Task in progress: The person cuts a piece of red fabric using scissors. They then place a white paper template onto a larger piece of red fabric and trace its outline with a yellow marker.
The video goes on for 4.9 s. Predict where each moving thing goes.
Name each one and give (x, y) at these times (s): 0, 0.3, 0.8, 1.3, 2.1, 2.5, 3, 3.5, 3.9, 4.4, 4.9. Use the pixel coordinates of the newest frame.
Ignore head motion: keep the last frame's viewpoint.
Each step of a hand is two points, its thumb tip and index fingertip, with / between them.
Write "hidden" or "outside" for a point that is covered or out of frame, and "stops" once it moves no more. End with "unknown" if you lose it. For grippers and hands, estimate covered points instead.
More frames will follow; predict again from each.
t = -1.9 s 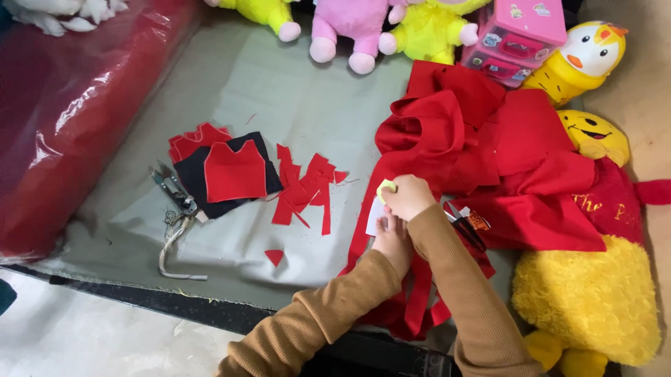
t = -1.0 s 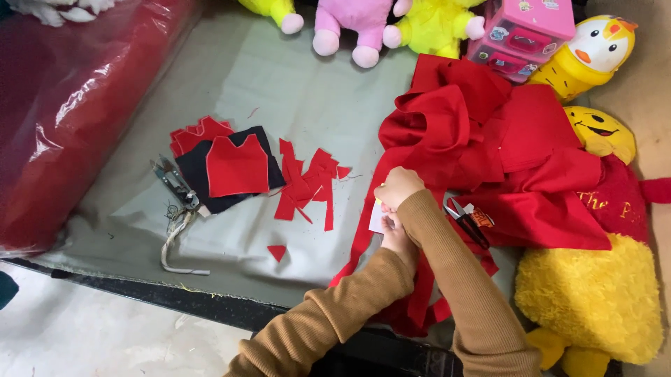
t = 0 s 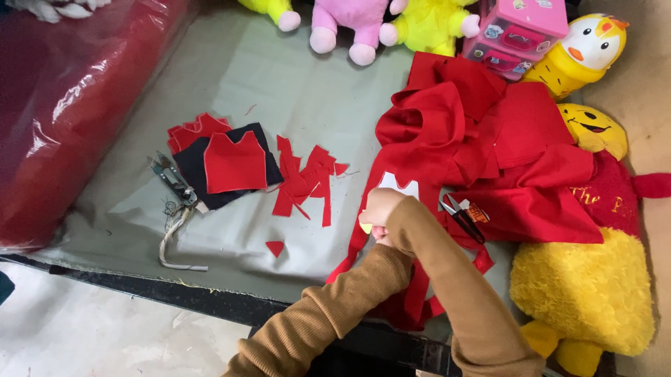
yellow tailor's chalk: (366, 225) (407, 161) (395, 222) (372, 223) (368, 221) (413, 210) (370, 222) (369, 221) (366, 221) (383, 217) (454, 202)
left hand: (401, 262)/(398, 257) (401, 211)/(398, 212) (380, 213)/(395, 208) (382, 213)/(396, 210) (381, 211)/(391, 209) (381, 214)/(391, 210) (381, 212)/(393, 209) (381, 211)/(392, 209) (378, 210)/(389, 208) (381, 212)/(391, 209) (386, 230)/(390, 211)
right hand: (365, 220)/(377, 230) (410, 162)/(408, 163) (390, 230)/(390, 224) (378, 229)/(384, 232) (373, 225)/(374, 226) (414, 216)/(412, 211) (375, 227)/(377, 227) (377, 224)/(378, 227) (369, 224)/(373, 224) (385, 224)/(384, 220) (455, 204)/(461, 198)

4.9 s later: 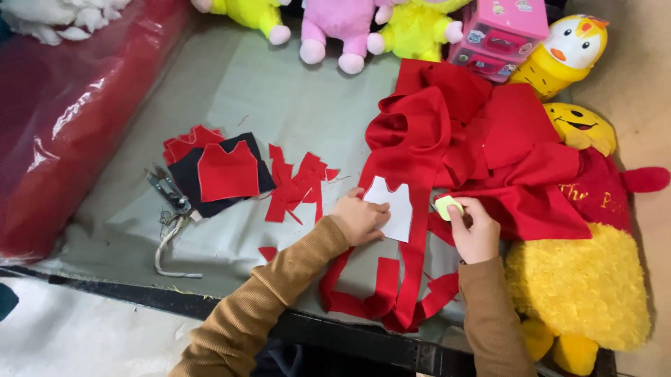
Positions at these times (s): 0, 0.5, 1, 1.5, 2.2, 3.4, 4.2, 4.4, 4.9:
white paper template: (389, 207) (389, 197) (320, 175) (320, 182) (320, 182) (320, 182) (322, 180) (322, 181) (332, 162)
yellow tailor's chalk: (448, 207) (453, 210) (451, 206) (380, 207) (317, 184) (313, 185) (315, 185) (315, 186) (349, 202)
black thread snips: (447, 213) (447, 213) (447, 213) (447, 213) (450, 213) (435, 223) (456, 213) (452, 211) (441, 213)
left hand: (381, 237)/(385, 218) (388, 210)/(399, 205) (321, 199)/(326, 187) (368, 197)/(360, 190) (314, 176)/(308, 164) (380, 236)/(384, 224) (323, 193)/(292, 163) (321, 193)/(303, 170) (324, 169)/(326, 167)
right hand: (448, 209)/(454, 203) (455, 209)/(463, 200) (459, 206)/(465, 203) (386, 207)/(391, 195) (446, 230)/(457, 217) (441, 231)/(427, 237) (446, 221)/(445, 213) (442, 220)/(445, 213) (438, 222)/(453, 205)

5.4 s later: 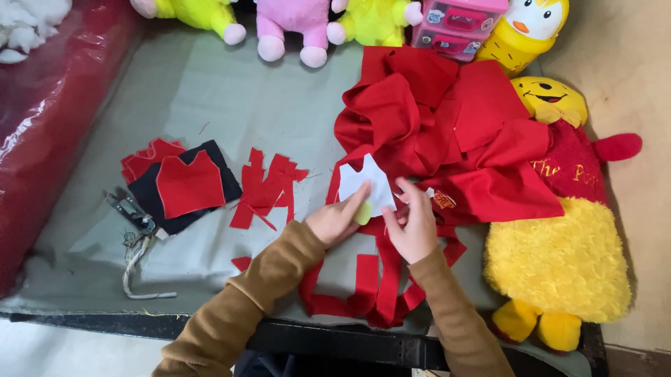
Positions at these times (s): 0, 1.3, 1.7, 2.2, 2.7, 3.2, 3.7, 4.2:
white paper template: (365, 185) (365, 202) stops
yellow tailor's chalk: (363, 213) (383, 221) stops
left hand: (353, 222)/(363, 184) (344, 218)/(359, 205) stops
right hand: (384, 208)/(400, 179) (386, 223)/(392, 223) stops

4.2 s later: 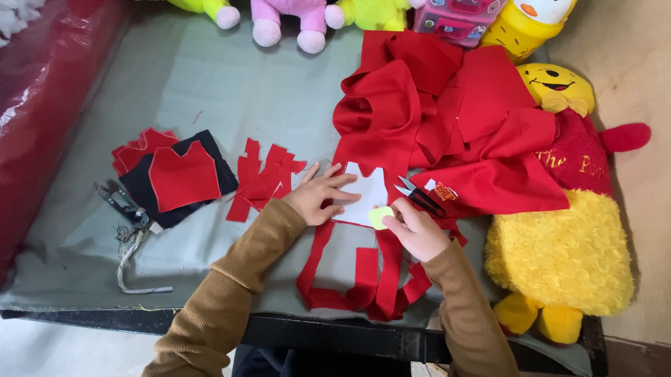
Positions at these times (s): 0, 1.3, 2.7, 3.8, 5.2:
yellow tailor's chalk: (381, 217) (377, 206) (380, 201) (380, 202) (381, 225)
left hand: (341, 211)/(358, 199) (341, 211)/(359, 199) (345, 215)/(360, 199) (344, 210)/(359, 200) (370, 217)/(369, 198)
right hand: (384, 219)/(390, 218) (376, 207)/(386, 208) (381, 202)/(390, 203) (382, 203)/(389, 204) (383, 229)/(384, 228)

